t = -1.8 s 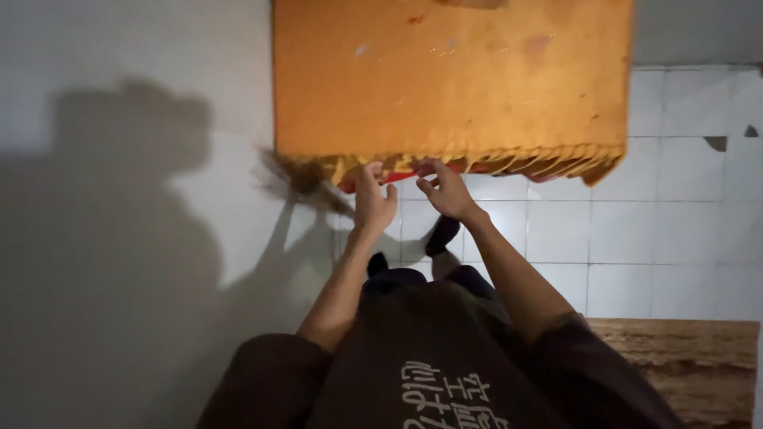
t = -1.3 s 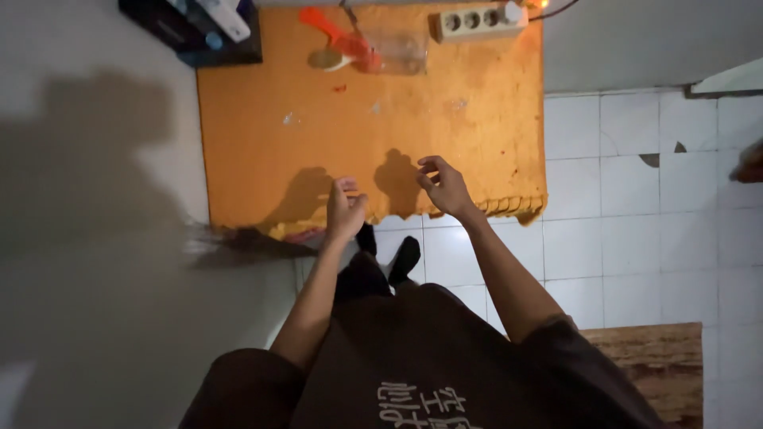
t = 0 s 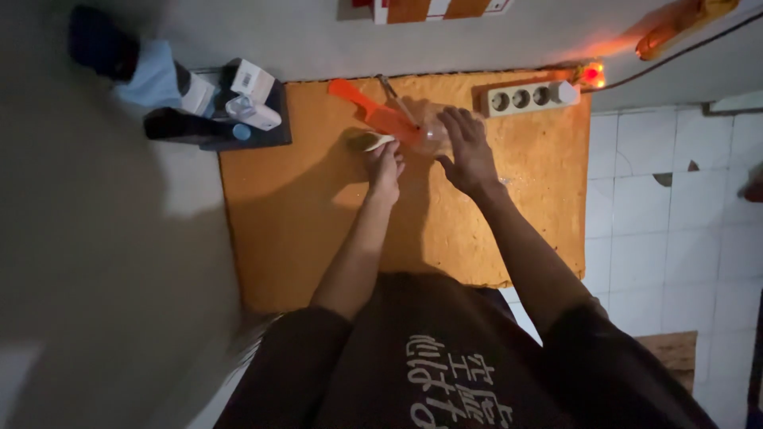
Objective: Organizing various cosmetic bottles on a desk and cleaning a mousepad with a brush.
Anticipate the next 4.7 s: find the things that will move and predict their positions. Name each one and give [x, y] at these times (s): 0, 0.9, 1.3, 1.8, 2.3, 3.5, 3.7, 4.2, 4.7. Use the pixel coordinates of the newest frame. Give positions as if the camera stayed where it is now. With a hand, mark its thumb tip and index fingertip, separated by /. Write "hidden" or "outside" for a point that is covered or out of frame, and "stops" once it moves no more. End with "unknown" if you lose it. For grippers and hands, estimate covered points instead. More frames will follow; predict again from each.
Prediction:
clear plastic cup: [436, 129] [443, 178] [450, 177] stops
orange comb: [376, 112] [376, 112] [376, 112] [386, 101] [491, 105] [480, 165] [477, 154] stops
small cream-handled hairbrush: [370, 141] [370, 141] [373, 134] [369, 136] [367, 122] [452, 177] stops
left hand: [395, 142]/[395, 138] [404, 152]/[403, 149] [375, 146]/[362, 131] [363, 146]/[349, 126] [367, 136]/[350, 113] [451, 185]/[455, 166] [455, 182]/[457, 162] [444, 166]/[441, 144] [422, 135]/[428, 112]
right hand: [437, 158]/[442, 115] [451, 208]/[474, 158] [444, 129]/[447, 113] [426, 113]/[435, 104] [538, 86]/[538, 79] [491, 173]/[503, 159] [479, 194]/[489, 187] [508, 166]/[512, 169] [483, 139]/[472, 137]

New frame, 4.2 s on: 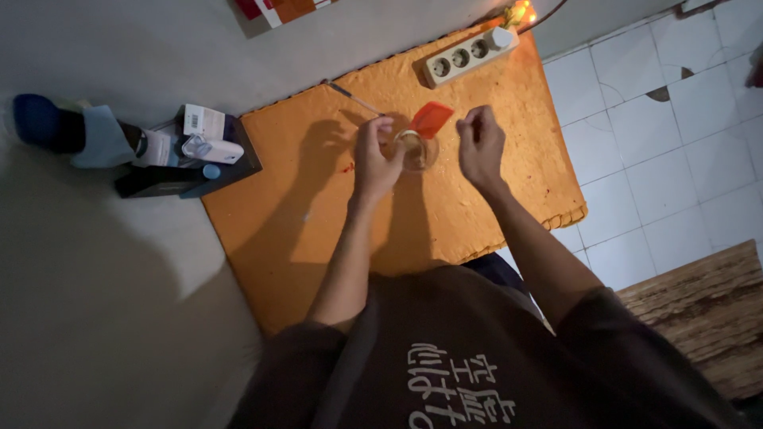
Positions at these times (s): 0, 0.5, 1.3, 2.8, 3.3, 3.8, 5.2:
clear plastic cup: [416, 151] [416, 151] [416, 151] [416, 151] [421, 154] [425, 152] [400, 66]
thin makeup brush: [353, 99] [354, 98] [353, 109] [424, 138] hidden hidden hidden
left hand: [402, 141]/[391, 122] [380, 122]/[378, 99] [375, 124]/[363, 121] [410, 146]/[401, 127] [416, 155]/[411, 133] [420, 155]/[416, 139] [353, 113]/[344, 94]
right hand: [462, 121]/[467, 123] [436, 106]/[426, 107] [472, 118]/[462, 118] [438, 147]/[438, 128] [430, 162]/[431, 137] [428, 161]/[430, 136] [399, 87]/[415, 66]

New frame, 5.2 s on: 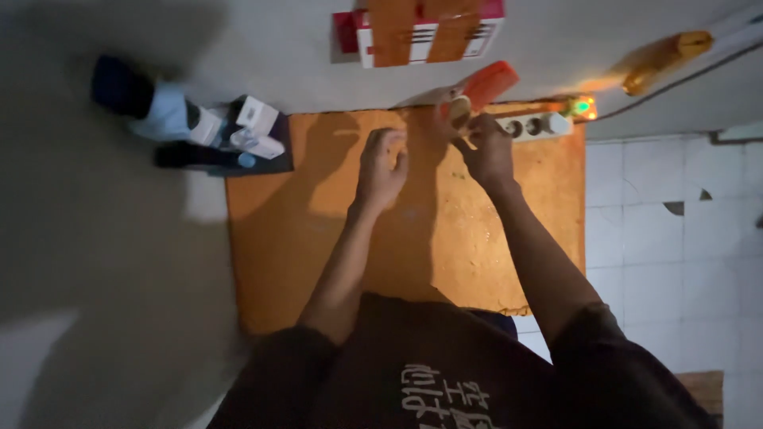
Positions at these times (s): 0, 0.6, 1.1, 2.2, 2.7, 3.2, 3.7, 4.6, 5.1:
blue-capped deodorant bottle: [111, 81] [111, 81] [111, 81] [123, 101] [313, 214] [361, 194] [413, 151] [418, 121] [416, 120]
round black bottle: [138, 95] [138, 95] [138, 95] [138, 95] [138, 95] [138, 95] [138, 95] [138, 95] [356, 179]
stack of small pastel cloths: [166, 112] [166, 112] [166, 112] [205, 120] [359, 217] [388, 223] [380, 229] stops
dark square container: hidden hidden hidden [218, 146] [310, 205] [373, 244] stops
left hand: [401, 153]/[399, 134] [298, 182]/[286, 170] [204, 183]/[175, 173] [146, 119]/[91, 86] [321, 218]/[303, 201] [367, 199]/[353, 183] [413, 159]/[410, 140] [378, 153]/[379, 136] [373, 192]/[362, 170]
right hand: [450, 141]/[472, 127] [417, 184]/[425, 158] [246, 145]/[248, 126] [177, 110]/[164, 88] [337, 214]/[333, 215] [405, 219]/[398, 210] [450, 197]/[447, 181] [428, 187]/[427, 181] [409, 142]/[412, 126]

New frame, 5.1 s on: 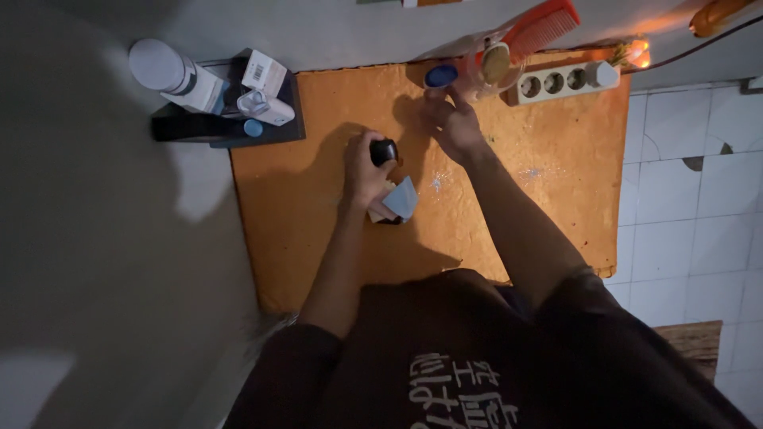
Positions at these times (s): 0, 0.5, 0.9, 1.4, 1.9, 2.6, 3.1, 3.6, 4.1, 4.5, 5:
round black bottle: [381, 151] [391, 117] [416, 102] [432, 125] [424, 99] [440, 98] stops
stack of small pastel cloths: [395, 200] [395, 200] [395, 200] [395, 200] [395, 200] [395, 200] [398, 198] [400, 200] [398, 187] [418, 185] [439, 168]
left hand: [393, 163]/[381, 137] [400, 123]/[381, 108] [416, 109]/[400, 94] [426, 128]/[425, 108] [426, 101]/[416, 85] [432, 104]/[422, 64] [401, 181]/[396, 160] [386, 201]/[371, 180] [383, 182]/[385, 168] [393, 171]/[405, 166] [397, 165]/[409, 162]
right hand: [434, 104]/[435, 85] [434, 126]/[431, 116] [449, 134]/[448, 109] [431, 141]/[442, 110] [439, 125]/[442, 100] [454, 127]/[457, 101] [424, 169]/[422, 154] [424, 204]/[422, 197] [405, 194]/[410, 176] [418, 194]/[429, 180] [448, 182]/[445, 166]

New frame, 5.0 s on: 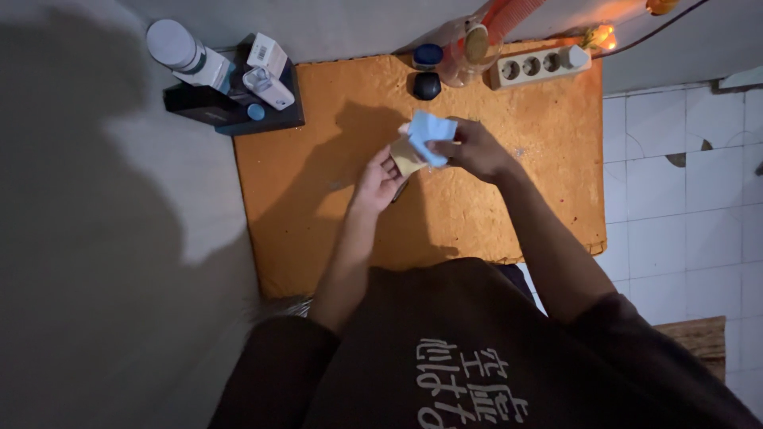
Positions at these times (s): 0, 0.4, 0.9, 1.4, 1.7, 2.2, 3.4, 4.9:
stack of small pastel cloths: [424, 141] [422, 146] [423, 145] [393, 104] [385, 73] [382, 83] stops
dark square container: [399, 191] [399, 191] [399, 191] [399, 191] [399, 191] [399, 191] [384, 63] [395, 74]
left hand: [386, 148]/[398, 146] [391, 139]/[404, 135] [413, 137]/[419, 131] [391, 108]/[380, 101] [380, 78]/[368, 63] [367, 102]/[354, 93] [370, 89]/[361, 56] [379, 66]/[373, 65]
right hand: [432, 146]/[429, 136] [426, 149]/[428, 140] [435, 134]/[421, 129] [403, 115]/[398, 96] [399, 81]/[407, 52] [401, 126]/[395, 112] [403, 82]/[395, 49] [388, 89]/[410, 53]

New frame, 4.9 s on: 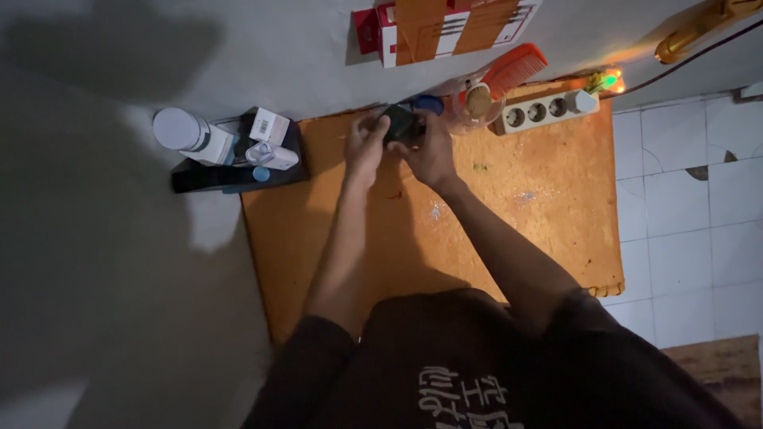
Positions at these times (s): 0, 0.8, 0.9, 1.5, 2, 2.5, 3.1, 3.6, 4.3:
clear-capped white bottle: [272, 156] [272, 156] [272, 156] [272, 156] [270, 157] [339, 140] [359, 104] [354, 107] [362, 130]
white and blue carton: [268, 126] [268, 126] [268, 126] [268, 126] [268, 126] [268, 126] [268, 126] [273, 126] [326, 158]
left hand: [384, 118]/[378, 115] [373, 141]/[365, 123] [363, 154]/[357, 139] [286, 190]/[266, 175] [262, 167]/[272, 153] [315, 163]/[290, 140] [298, 160]/[259, 152] [287, 133]/[259, 132] [323, 159]/[311, 148]
right hand: [393, 147]/[413, 112] [408, 149]/[406, 119] [404, 153]/[402, 126] [315, 178]/[300, 152] [262, 171]/[256, 154] [334, 153]/[337, 123] [357, 108]/[351, 90] [359, 112]/[353, 93] [362, 109]/[366, 103]

